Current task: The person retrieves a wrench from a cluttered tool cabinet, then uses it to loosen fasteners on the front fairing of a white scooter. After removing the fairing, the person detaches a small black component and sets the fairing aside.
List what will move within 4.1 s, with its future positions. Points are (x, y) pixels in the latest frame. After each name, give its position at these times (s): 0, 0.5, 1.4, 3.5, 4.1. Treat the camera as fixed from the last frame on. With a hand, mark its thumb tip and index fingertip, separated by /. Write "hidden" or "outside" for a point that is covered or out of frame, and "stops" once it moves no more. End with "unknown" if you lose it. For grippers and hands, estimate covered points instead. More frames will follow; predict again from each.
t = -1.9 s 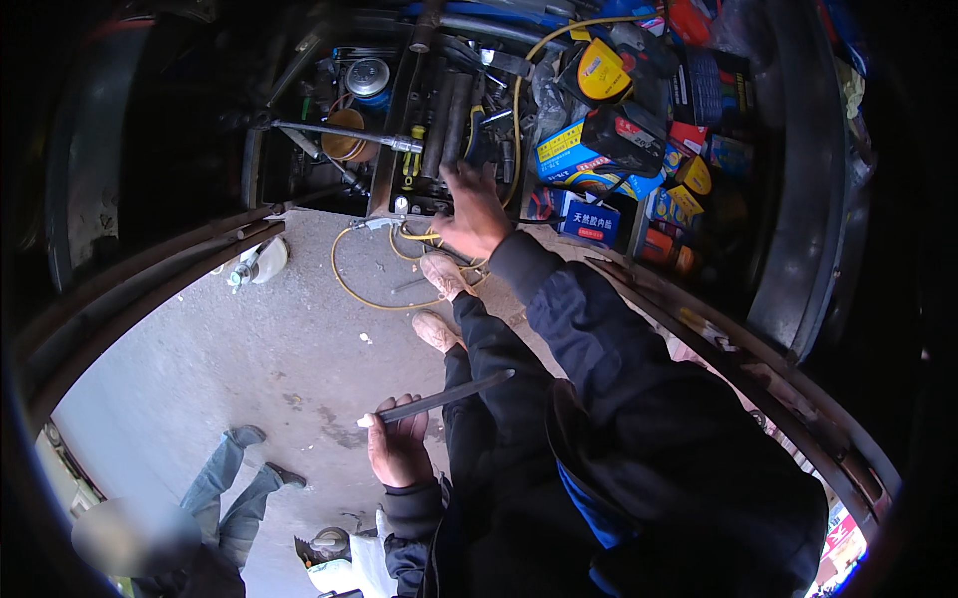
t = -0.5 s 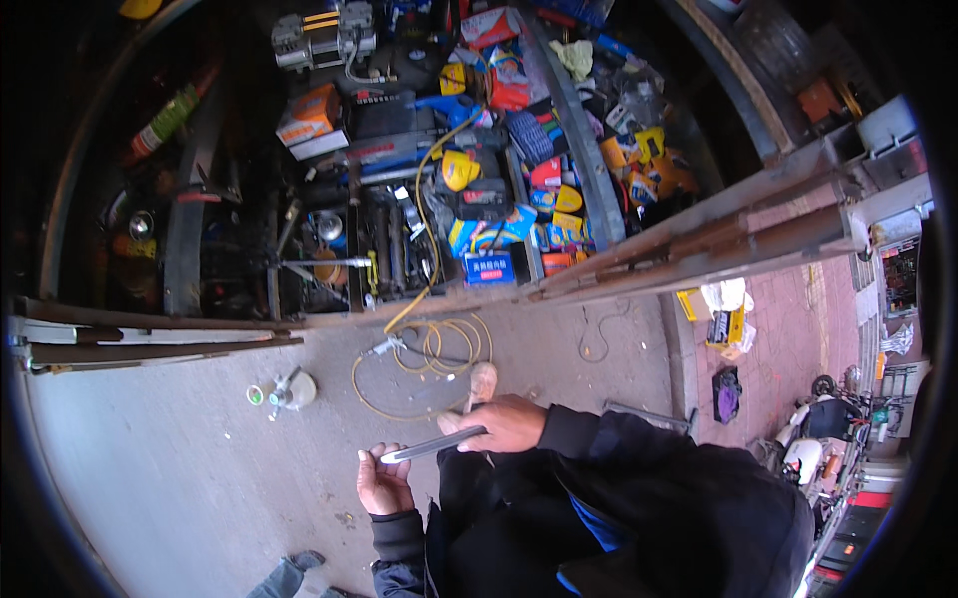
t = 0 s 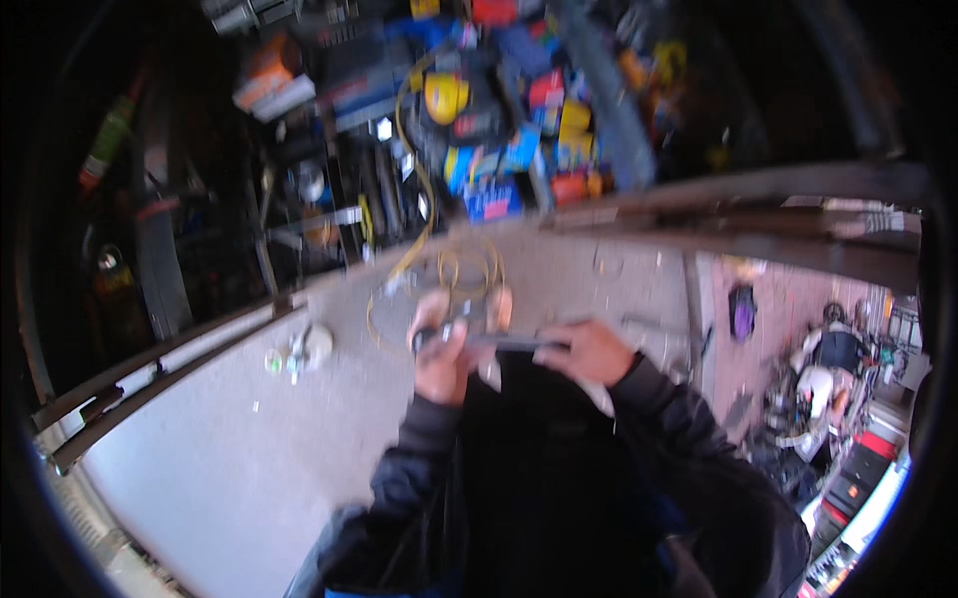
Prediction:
flat metal pry bar: (512, 344) (501, 375) (548, 358) (686, 409) (686, 493)
left hand: (457, 329)/(464, 311) (442, 329)/(460, 340) (655, 147)/(662, 123) (689, 389)/(680, 395) (706, 461)/(689, 467)
right hand: (543, 360)/(542, 348) (522, 400)/(530, 388) (556, 396)/(565, 386) (688, 430)/(690, 424) (678, 512)/(681, 506)

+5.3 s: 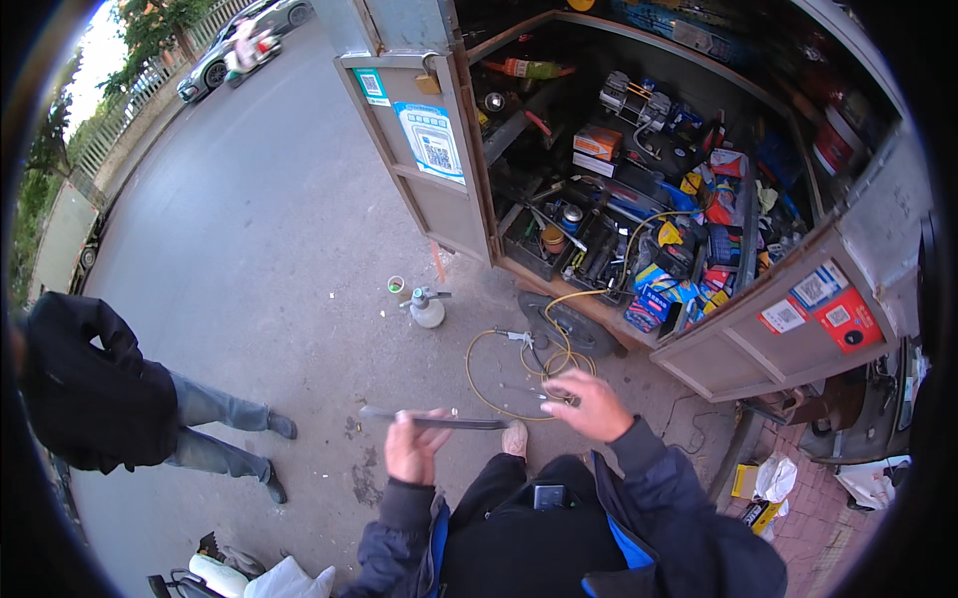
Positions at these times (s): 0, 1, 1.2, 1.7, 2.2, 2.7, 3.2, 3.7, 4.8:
flat metal pry bar: (437, 422) (457, 368) (456, 374) (463, 359) (472, 319) (472, 314) (440, 345) (433, 564) outside
left hand: (400, 417)/(418, 417) (427, 369)/(437, 368) (427, 376)/(437, 375) (436, 362)/(446, 360) (453, 322)/(462, 320) (456, 315)/(464, 312) (411, 357)/(427, 345) (417, 597)/(410, 573) outside
right hand: (548, 409)/(547, 387) (455, 94)/(451, 85) (461, 70)/(454, 74) (538, 68)/(530, 68) (536, 146)/(528, 124) (511, 172)/(505, 151) (482, 335)/(474, 328) (452, 544)/(447, 536) outside

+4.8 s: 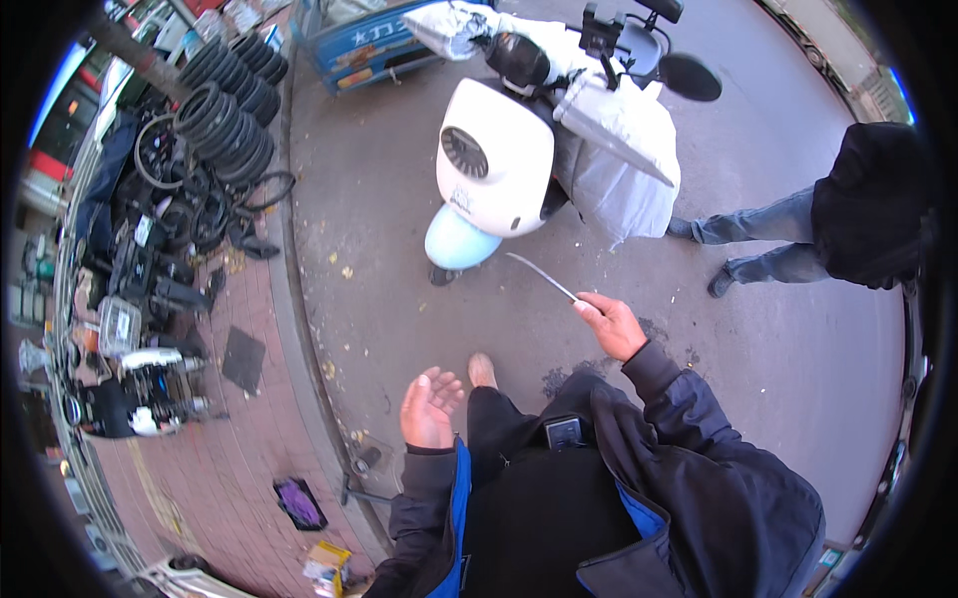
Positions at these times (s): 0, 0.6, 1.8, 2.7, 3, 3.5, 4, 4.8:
flat metal pry bar: (557, 284) (554, 172) (426, 92) (465, 136) (465, 137) (465, 140) (465, 142) (484, 160)
white scooter front fairing: (493, 160) (493, 160) (477, 176) (471, 179) (453, 180) (457, 184) (467, 184) (478, 198)
left hand: (420, 380)/(434, 371) (407, 148)/(413, 151) (474, 117)/(477, 116) (468, 111)/(474, 117) (467, 115)/(475, 110) (475, 117)/(483, 122) stops
right hand: (580, 307)/(577, 301) (571, 186)/(568, 192) (434, 86)/(438, 87) (469, 130)/(475, 131) (440, 135)/(445, 136) (443, 139)/(449, 136) (472, 130)/(477, 138) (491, 153)/(495, 156)

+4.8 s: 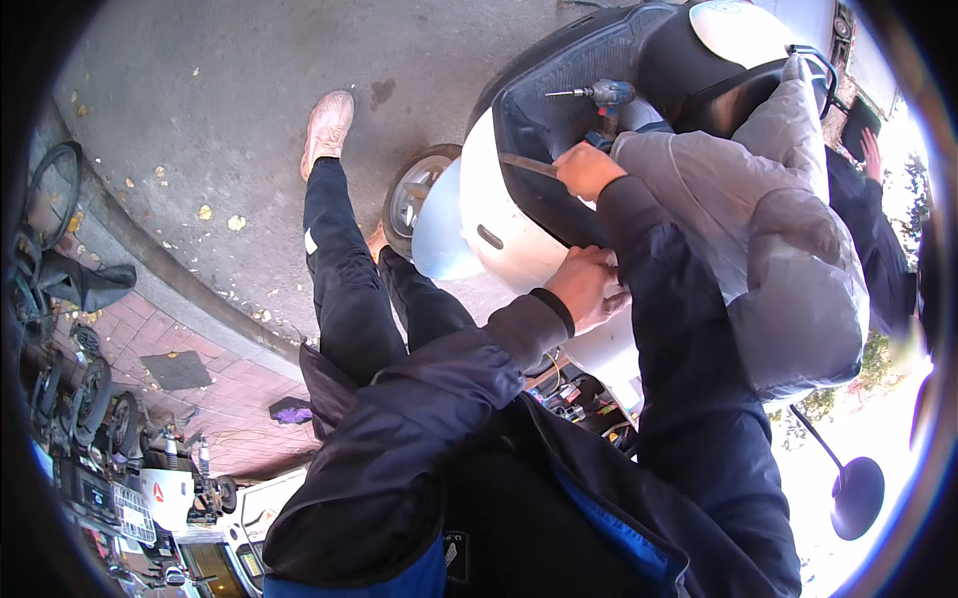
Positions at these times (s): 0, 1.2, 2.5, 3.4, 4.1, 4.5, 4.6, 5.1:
flat metal pry bar: (539, 167) (536, 171) (491, 179) (530, 407) (581, 370) (628, 336) (627, 330) hidden
white scooter front fairing: (521, 251) (523, 249) (507, 263) (617, 327) (611, 325) (619, 339) (625, 342) (605, 325)
left hand: (625, 300)/(625, 285) (620, 295)/(624, 282) (611, 310)/(621, 279) (617, 299)/(615, 255) (649, 325)/(669, 312) (647, 335)/(651, 328) (645, 338)/(660, 327) (640, 316)/(662, 298)
right hand: (562, 178)/(561, 174) (555, 170)/(552, 172) (505, 185)/(510, 187) (539, 429)/(546, 414) (570, 389)/(567, 383) (622, 352)/(616, 342) (626, 343)/(617, 333) (644, 311)/(641, 294)

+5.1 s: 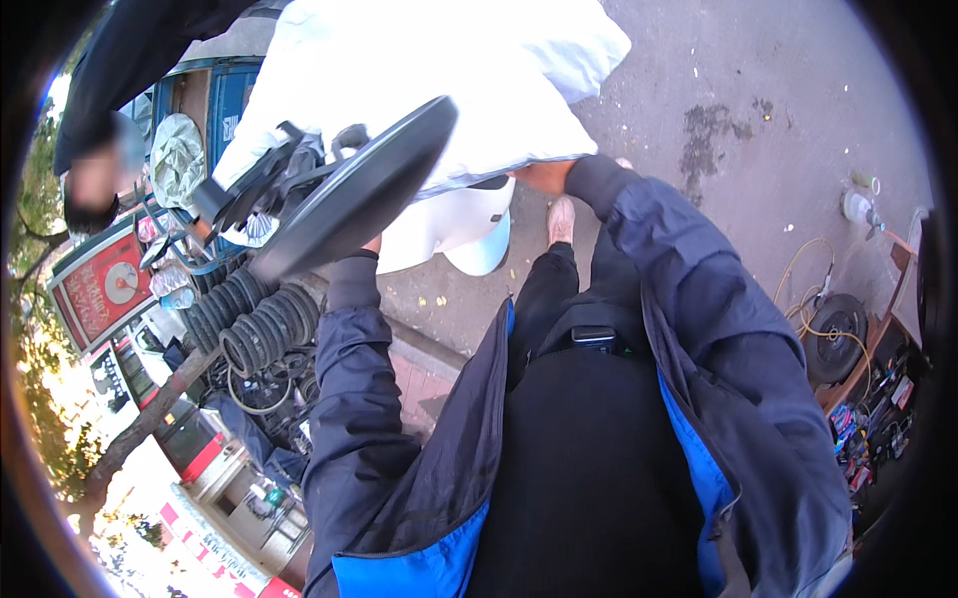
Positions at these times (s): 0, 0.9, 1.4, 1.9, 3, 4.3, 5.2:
flat metal pry bar: hidden hidden (482, 158) hidden (472, 166) (515, 167) hidden
left hand: (390, 202)/(361, 184) (365, 200)/(345, 172) (386, 174)/(357, 147) (372, 185)/(355, 162) (396, 194)/(369, 195) (403, 221)/(378, 226) (413, 210)/(385, 234)
right hand: (506, 164)/(501, 152) (507, 169)/(512, 169) (505, 153)/(507, 146) (480, 131)/(458, 111) (493, 153)/(501, 150) (534, 165)/(544, 162) (510, 169)/(509, 171)

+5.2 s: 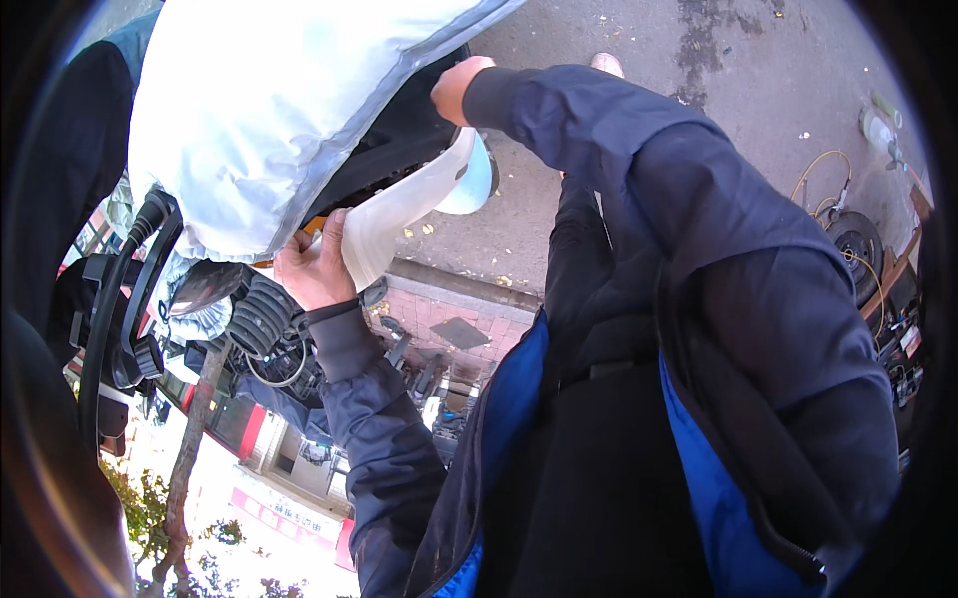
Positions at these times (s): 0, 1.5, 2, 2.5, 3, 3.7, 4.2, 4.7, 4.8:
flat metal pry bar: hidden hidden hidden hidden (485, 108) (487, 129) (494, 80) hidden hidden
white scooter front fairing: (395, 212) (402, 208) (397, 208) (396, 208) (406, 204) stops
left hand: (340, 213)/(319, 250) (337, 211)/(312, 242) (339, 208)/(313, 243) (339, 212)/(314, 243) (333, 215)/(311, 248) (347, 211)/(325, 244) (329, 227)/(310, 249) (319, 244)/(299, 263) (317, 244)/(297, 263)
right hand: (459, 107)/(459, 107) (459, 81)/(466, 83) (479, 83)/(483, 80) (468, 85)/(467, 84) (509, 104)/(515, 105) (502, 134)/(508, 135) (508, 83)/(519, 82) (477, 65)/(481, 65) (479, 67)/(480, 67)

